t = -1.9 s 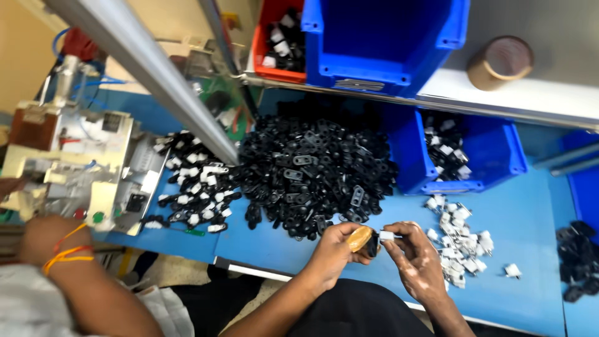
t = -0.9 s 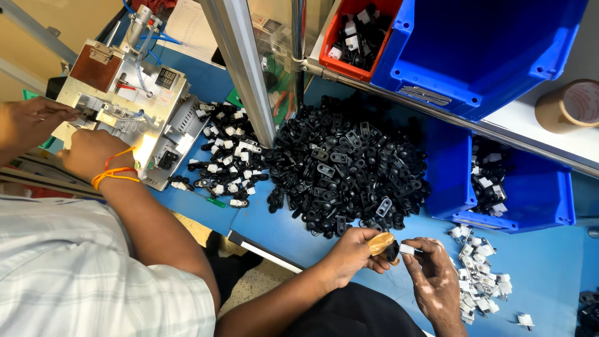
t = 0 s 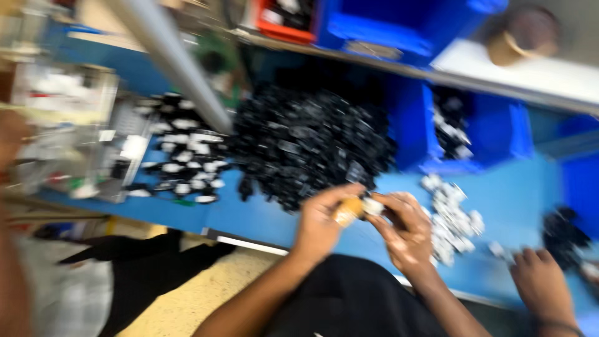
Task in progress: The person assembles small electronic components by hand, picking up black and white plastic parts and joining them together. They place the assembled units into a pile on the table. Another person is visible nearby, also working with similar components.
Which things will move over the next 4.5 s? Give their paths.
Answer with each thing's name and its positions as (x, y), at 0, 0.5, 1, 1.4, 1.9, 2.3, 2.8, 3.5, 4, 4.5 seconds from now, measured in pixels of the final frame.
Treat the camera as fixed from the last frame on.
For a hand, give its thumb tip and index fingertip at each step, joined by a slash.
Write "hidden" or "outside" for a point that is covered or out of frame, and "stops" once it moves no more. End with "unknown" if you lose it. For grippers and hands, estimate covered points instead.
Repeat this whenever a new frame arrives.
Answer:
black oval plastic housing: (363, 205) (371, 213) (374, 211) (377, 207) (386, 198) (386, 203) (373, 216) (383, 209) hidden hidden
small white plastic connector: (373, 207) (380, 213) (383, 213) (394, 221) (404, 208) (384, 221) (364, 232) (382, 223) hidden hidden
left hand: (354, 205)/(359, 187) (362, 207)/(364, 206) (368, 207)/(369, 214) (371, 208)/(371, 209) (384, 208)/(384, 205) (375, 203)/(375, 199) (362, 208)/(358, 214) (361, 203)/(367, 212) (344, 198)/(344, 186) (345, 217)/(370, 198)
right hand: (368, 218)/(373, 199) (373, 217)/(385, 203) (373, 223)/(390, 206) (374, 218)/(384, 213) (384, 213)/(393, 204) (376, 225)/(385, 210) (353, 242)/(376, 226) (370, 241)/(388, 217) (422, 208)/(429, 196) (400, 196)/(399, 189)

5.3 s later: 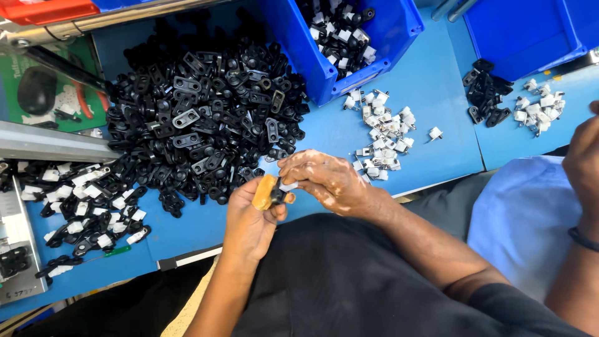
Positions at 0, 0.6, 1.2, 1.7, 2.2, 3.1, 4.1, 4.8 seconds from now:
black oval plastic housing: (277, 195) (274, 175) (289, 179) (288, 182) (288, 174) (296, 187) (298, 179) (294, 181)
small white plastic connector: (288, 184) (286, 179) (299, 181) (297, 188) (311, 174) (294, 209) (302, 191) (300, 195)
left hand: (272, 183)/(278, 182) (274, 193)/(261, 164) (282, 195)/(285, 193) (279, 188)/(282, 192) (284, 186)/(284, 186) (278, 195)/(279, 196) (284, 196)/(283, 190) (289, 206)/(283, 205)
right hand: (295, 186)/(284, 179) (288, 193)/(286, 168) (291, 195)/(304, 170) (289, 204)/(303, 176) (291, 185)/(298, 174) (285, 221)/(300, 194) (293, 212)/(310, 180) (290, 210)/(302, 182)

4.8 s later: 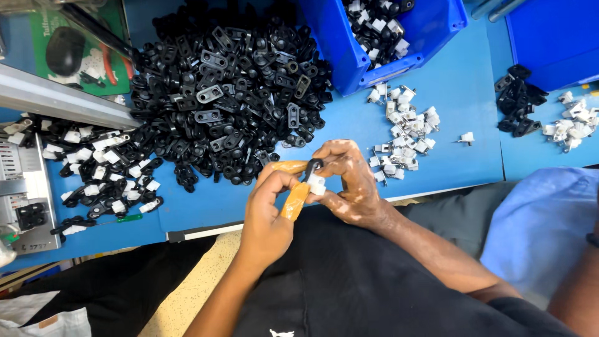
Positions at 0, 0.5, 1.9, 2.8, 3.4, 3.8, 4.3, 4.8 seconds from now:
black oval plastic housing: hidden hidden hidden (278, 161) (281, 166) (285, 172) (295, 180) (297, 158)
small white plastic connector: hidden hidden hidden (337, 155) (309, 167) (302, 161) (302, 171) (305, 160)
left hand: (304, 194)/(299, 193) (284, 186)/(286, 181) (292, 135)/(279, 122) (271, 172)/(270, 148) (272, 166)/(275, 152) (275, 167)/(285, 165) (286, 173)/(290, 165) (288, 173)/(286, 158)
right hand: (305, 198)/(321, 172) (302, 203)/(318, 177) (393, 89)/(420, 60) (343, 163)/(339, 148) (313, 171)/(306, 162) (309, 167)/(304, 152) (309, 174)/(300, 159) (304, 172)/(308, 151)

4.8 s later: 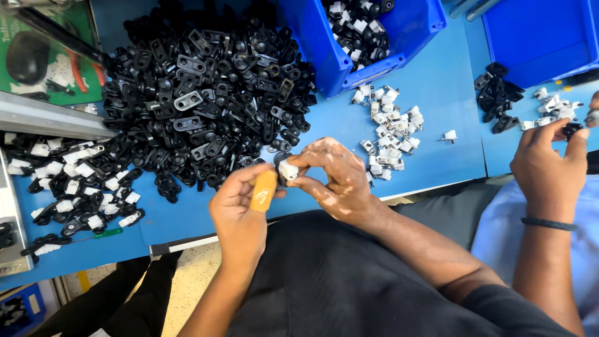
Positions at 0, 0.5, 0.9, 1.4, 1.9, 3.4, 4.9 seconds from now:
black oval plastic housing: (281, 167) (290, 176) (294, 186) (296, 179) (292, 171) hidden hidden
small white plastic connector: (289, 169) (301, 170) (310, 193) (318, 190) (299, 189) hidden hidden
left hand: (272, 182)/(270, 167) (277, 188)/(286, 180) (287, 193)/(288, 188) (296, 191)/(287, 188) (282, 172)/(285, 170) (264, 137)/(263, 126) (269, 171)/(280, 173)
right hand: (288, 181)/(292, 160) (298, 183)/(308, 161) (295, 208)/(313, 185) (301, 188)/(307, 184) (292, 205)/(297, 178) (361, 144)/(360, 136) (298, 183)/(293, 170)

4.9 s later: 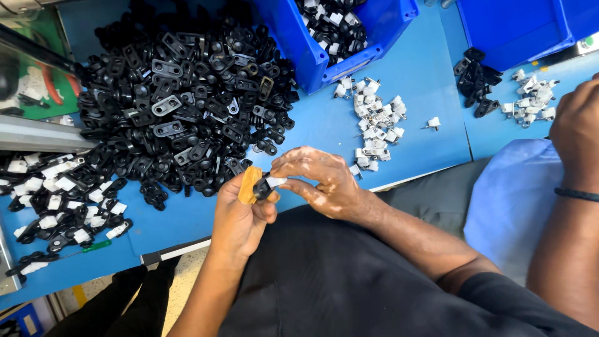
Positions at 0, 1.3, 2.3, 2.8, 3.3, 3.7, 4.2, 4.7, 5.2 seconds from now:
black oval plastic housing: (262, 188) (260, 180) (274, 169) (286, 184) (294, 186) (295, 180) (299, 105) hidden hidden
small white plastic connector: (276, 182) (279, 183) (294, 179) (286, 207) (297, 202) (297, 196) (310, 124) hidden hidden
pile of white plastic connectors: (375, 122) (375, 122) (375, 122) (375, 122) (375, 122) (375, 122) (375, 122) (375, 122) (384, 113)
left hand: (253, 176)/(265, 177) (260, 188)/(260, 189) (273, 181)/(275, 173) (281, 191)/(276, 188) (278, 187)/(283, 189) (283, 172)/(277, 173) (247, 165)/(270, 172) (339, 209)/(335, 165) (377, 169)/(388, 154)
right hand: (282, 186)/(276, 173) (279, 201)/(278, 174) (288, 190)/(285, 170) (278, 223)/(294, 197) (283, 215)/(302, 187) (291, 210)/(301, 184) (307, 142)/(323, 90) (414, 114)/(427, 101) (347, 104)/(341, 81)

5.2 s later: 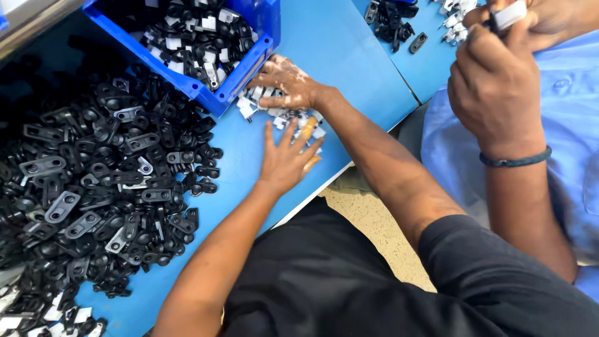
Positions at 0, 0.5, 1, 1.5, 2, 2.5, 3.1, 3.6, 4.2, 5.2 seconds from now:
black oval plastic housing: hidden hidden hidden (184, 233) (188, 225) (193, 234) (184, 231) (184, 233) (184, 243) (199, 228)
small white plastic connector: hidden hidden hidden hidden (212, 197) (191, 241) (186, 233) (194, 232) (203, 234) (203, 253)
pile of white plastic connectors: (285, 112) (229, 170) (174, 208) (88, 255) stops
left hand: (318, 159)/(321, 140) (258, 222)/(250, 200) (158, 153)/(126, 133) (170, 229)/(170, 219) (177, 228)/(189, 218) (185, 233)/(196, 231) (174, 241)/(175, 227) (185, 242)/(190, 238) (182, 255)/(184, 250) (188, 242)/(194, 235)
right hand: (259, 108)/(246, 85) (277, 127)/(268, 105) (237, 182)/(239, 146) (205, 174)/(193, 167) (208, 213)/(193, 192) (200, 242)/(186, 240) (193, 237)/(183, 220) (199, 244)/(191, 225) (194, 246)/(188, 233) (202, 253)/(204, 232)

